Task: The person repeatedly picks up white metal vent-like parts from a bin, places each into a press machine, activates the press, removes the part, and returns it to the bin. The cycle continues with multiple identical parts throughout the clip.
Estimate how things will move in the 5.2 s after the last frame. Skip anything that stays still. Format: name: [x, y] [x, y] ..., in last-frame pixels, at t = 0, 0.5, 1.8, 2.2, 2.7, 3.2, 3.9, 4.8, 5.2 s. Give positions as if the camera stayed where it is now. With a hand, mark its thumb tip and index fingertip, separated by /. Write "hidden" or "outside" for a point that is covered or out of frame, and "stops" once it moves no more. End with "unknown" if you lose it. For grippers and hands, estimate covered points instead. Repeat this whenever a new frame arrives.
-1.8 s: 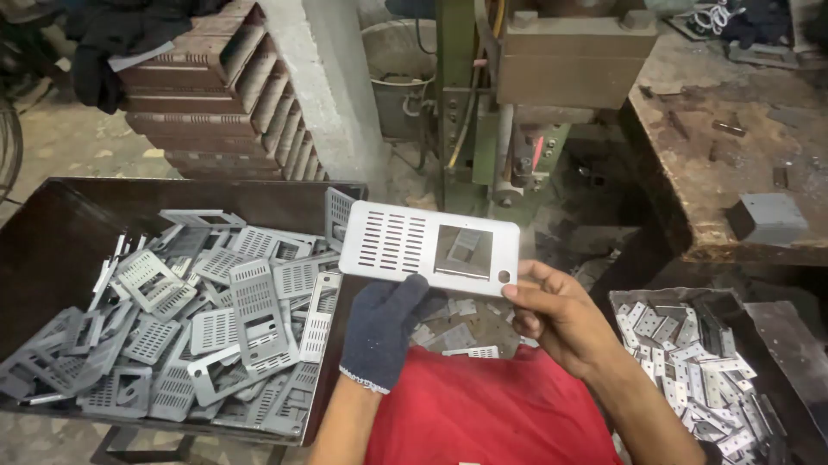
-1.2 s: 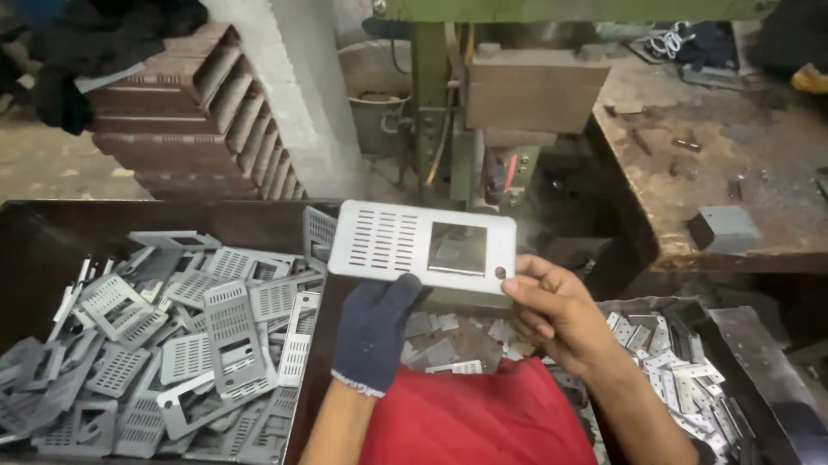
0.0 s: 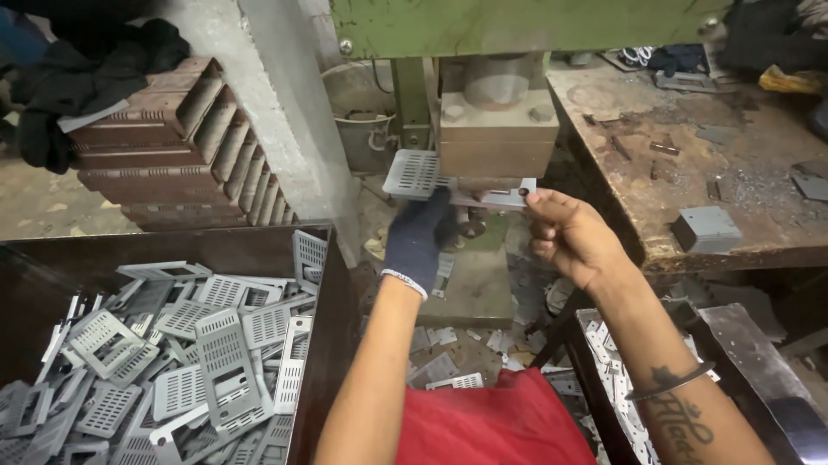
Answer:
white slotted metal vent panel: [458, 185] [465, 181] [433, 178] [419, 190] hidden hidden [441, 326] [443, 340] [448, 338]
small gray metal cover plate: hidden hidden hidden hidden hidden [596, 222] [444, 349] [435, 361] [440, 361]
left hand: [439, 194]/[447, 197] [424, 191]/[429, 189] [421, 204]/[413, 181] [428, 221]/[405, 207] [358, 416]/[362, 398] unknown
right hand: [533, 198]/[534, 203] [539, 201]/[536, 201] [548, 223]/[543, 228] [723, 242]/[744, 245] [687, 241]/[743, 232] [604, 250]/[633, 231] [459, 387]/[471, 321] [465, 347]/[459, 320] [470, 346]/[465, 323]

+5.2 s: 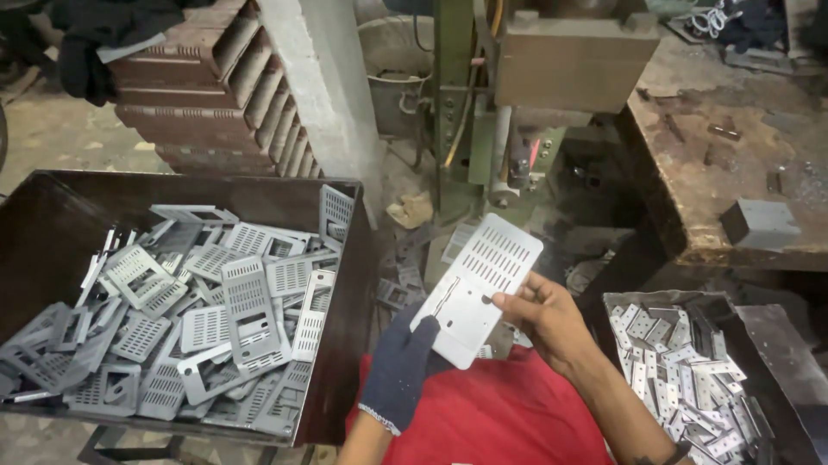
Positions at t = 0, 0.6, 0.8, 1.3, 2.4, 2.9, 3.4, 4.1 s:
white slotted metal vent panel: [477, 289] [475, 288] [475, 287] [474, 286] [501, 286] [554, 168] [543, 174] [548, 168]
small gray metal cover plate: [467, 311] [465, 310] [465, 309] [464, 308] [484, 308] [530, 178] [521, 178] [528, 174]
left hand: [431, 322]/[437, 303] [426, 321]/[436, 303] [426, 321]/[435, 302] [425, 315]/[424, 300] [444, 307]/[443, 289] [489, 175]/[490, 172] [478, 167]/[485, 164] [489, 162]/[493, 157]
right hand: [499, 300]/[495, 277] [496, 298]/[493, 278] [495, 300]/[492, 280] [493, 297]/[492, 279] [518, 299]/[520, 277] [572, 173]/[574, 161] [561, 166]/[563, 158] [571, 159]/[572, 152]

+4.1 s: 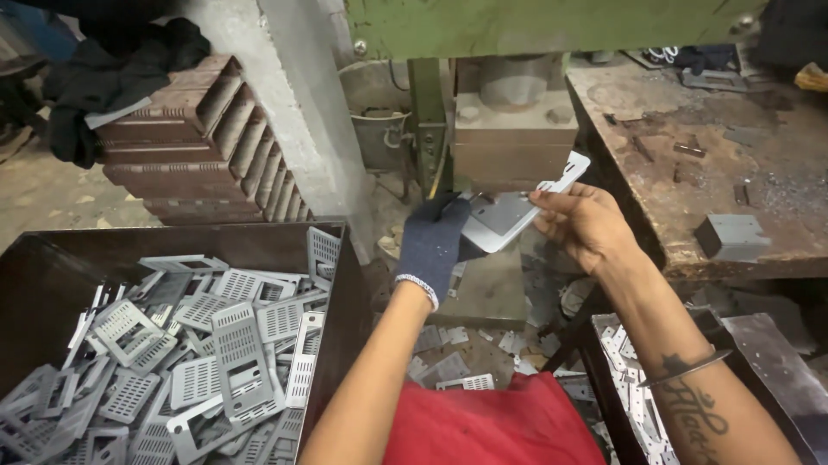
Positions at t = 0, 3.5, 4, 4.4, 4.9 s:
white slotted metal vent panel: [243, 360] [245, 267] [292, 259] [347, 254] [393, 280]
left hand: [462, 204]/[467, 198] [189, 302]/[235, 250] [264, 278]/[277, 267] [339, 290]/[332, 256] [387, 316]/[384, 282]

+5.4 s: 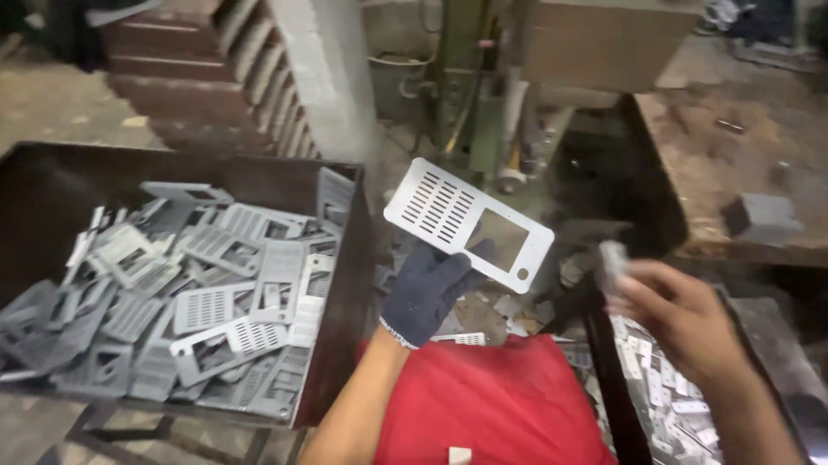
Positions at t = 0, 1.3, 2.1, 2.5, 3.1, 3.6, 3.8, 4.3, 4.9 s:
white slotted metal vent panel: [468, 226] [488, 234] [465, 217] [462, 214] [474, 196] [514, 116] [515, 121] [517, 129] [529, 134]
small metal hinge: [613, 271] [499, 273] [484, 247] [484, 247] [498, 228] [537, 137] [536, 139] [544, 144] [553, 148]
left hand: [461, 258]/[466, 231] [469, 266]/[476, 241] [453, 245]/[452, 222] [442, 239]/[450, 221] [452, 226]/[456, 209] [496, 132]/[500, 133] [497, 137]/[500, 128] [479, 137]/[488, 134] [480, 127]/[484, 133]
right hand: [630, 285]/[617, 275] [509, 285]/[508, 280] [531, 271]/[519, 266] [531, 272]/[526, 260] [553, 251]/[546, 245] [588, 155]/[586, 153] [590, 153]/[586, 155] [595, 156]/[594, 160] [605, 162]/[605, 167]

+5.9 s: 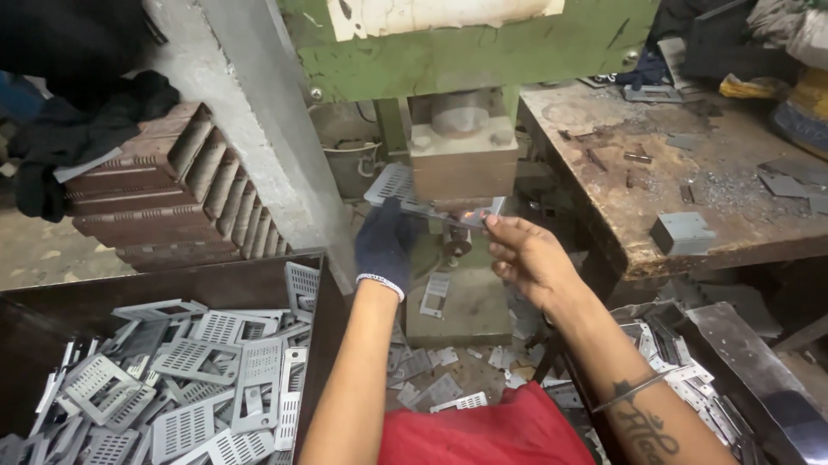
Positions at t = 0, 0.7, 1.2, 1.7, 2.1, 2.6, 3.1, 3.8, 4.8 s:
white slotted metal vent panel: [433, 200] [407, 269] [420, 334] [434, 402] [455, 323] [460, 323] [464, 321] [464, 321] [509, 279]
small gray metal cover plate: hidden hidden [691, 218] [644, 204] [457, 345] [462, 347] [463, 345] [462, 346] [503, 303]
small metal hinge: hidden hidden hidden [415, 427] [434, 341] [439, 341] [441, 338] [439, 338] [480, 293]
left hand: [388, 204]/[396, 202] [383, 263]/[389, 252] unknown
right hand: [493, 221]/[494, 227] [686, 245]/[703, 246] [677, 237]/[730, 222] [642, 227]/[682, 208] [481, 376]/[482, 316] [488, 330]/[486, 314] [490, 330]/[485, 321] [491, 332]/[486, 322] [535, 292]/[535, 282]

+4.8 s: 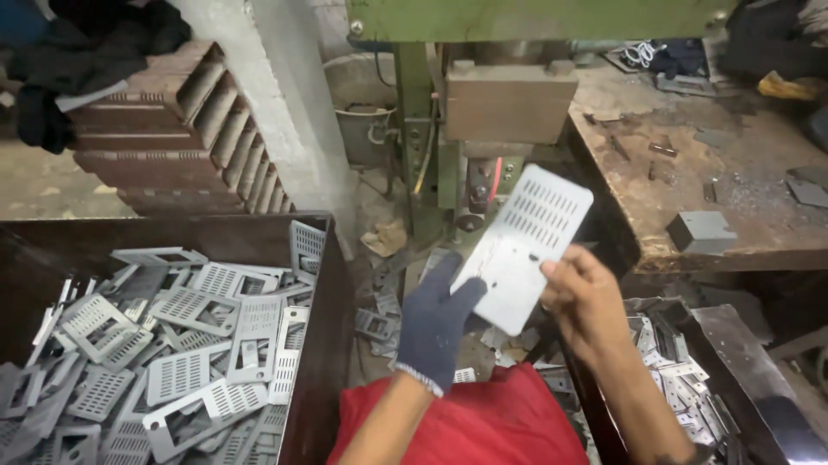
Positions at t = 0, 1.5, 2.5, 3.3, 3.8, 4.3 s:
white slotted metal vent panel: [521, 248] [499, 195] [491, 187] hidden hidden hidden
white slotted metal vent panel: [254, 338] [254, 338] [254, 338] [254, 338] [254, 338] [206, 289]
small gray metal cover plate: [511, 273] [498, 199] [496, 189] hidden hidden hidden
left hand: [477, 283]/[468, 264] [468, 200]/[468, 191] [466, 200]/[461, 191] [266, 308]/[253, 297] [278, 369]/[265, 355] [220, 338]/[224, 306]
right hand: [546, 264]/[546, 254] [529, 180]/[531, 176] [530, 170]/[544, 169] unknown

